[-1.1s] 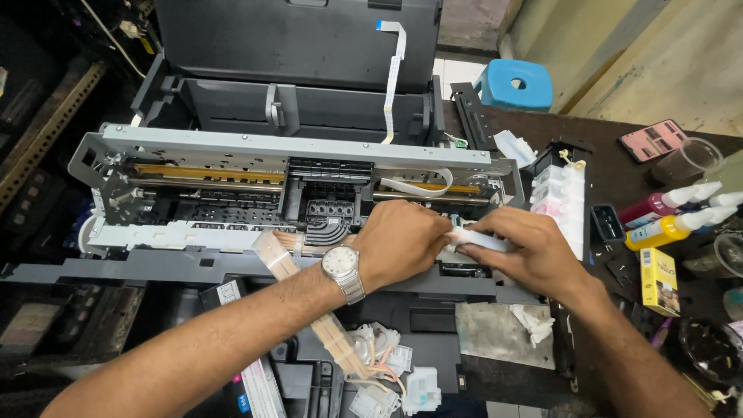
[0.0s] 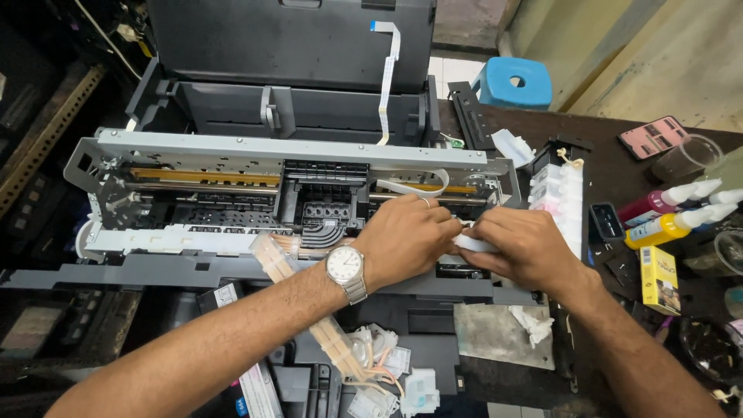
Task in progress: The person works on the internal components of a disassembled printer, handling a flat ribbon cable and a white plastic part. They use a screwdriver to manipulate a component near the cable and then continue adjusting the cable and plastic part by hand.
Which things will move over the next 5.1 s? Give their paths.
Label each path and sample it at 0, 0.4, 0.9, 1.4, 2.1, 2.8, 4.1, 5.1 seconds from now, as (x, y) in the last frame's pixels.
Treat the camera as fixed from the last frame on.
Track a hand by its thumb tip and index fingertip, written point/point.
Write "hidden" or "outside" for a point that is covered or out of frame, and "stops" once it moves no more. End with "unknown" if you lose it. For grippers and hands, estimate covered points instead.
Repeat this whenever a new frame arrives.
right hand: (463, 249)/(474, 239) (462, 255)/(467, 241) (466, 249)/(466, 235) (473, 238)/(470, 233) (470, 232)/(464, 228) (472, 235)/(465, 226) (467, 243)/(464, 228) (468, 226)/(458, 228)

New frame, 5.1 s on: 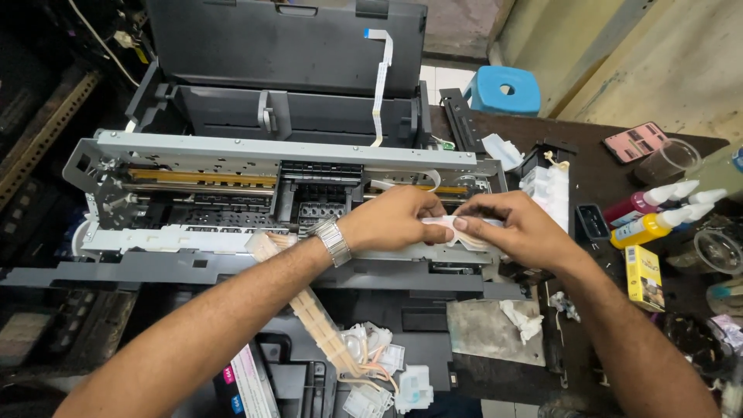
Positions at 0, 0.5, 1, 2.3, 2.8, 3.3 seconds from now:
left hand: (448, 236)/(442, 226) (442, 247)/(443, 229) (439, 247)/(436, 221) (443, 247)/(443, 217) stops
right hand: (459, 223)/(450, 225) (459, 222)/(450, 224) (457, 222)/(446, 225) (456, 225)/(446, 225) (453, 231)/(446, 229) (450, 239)/(448, 234)

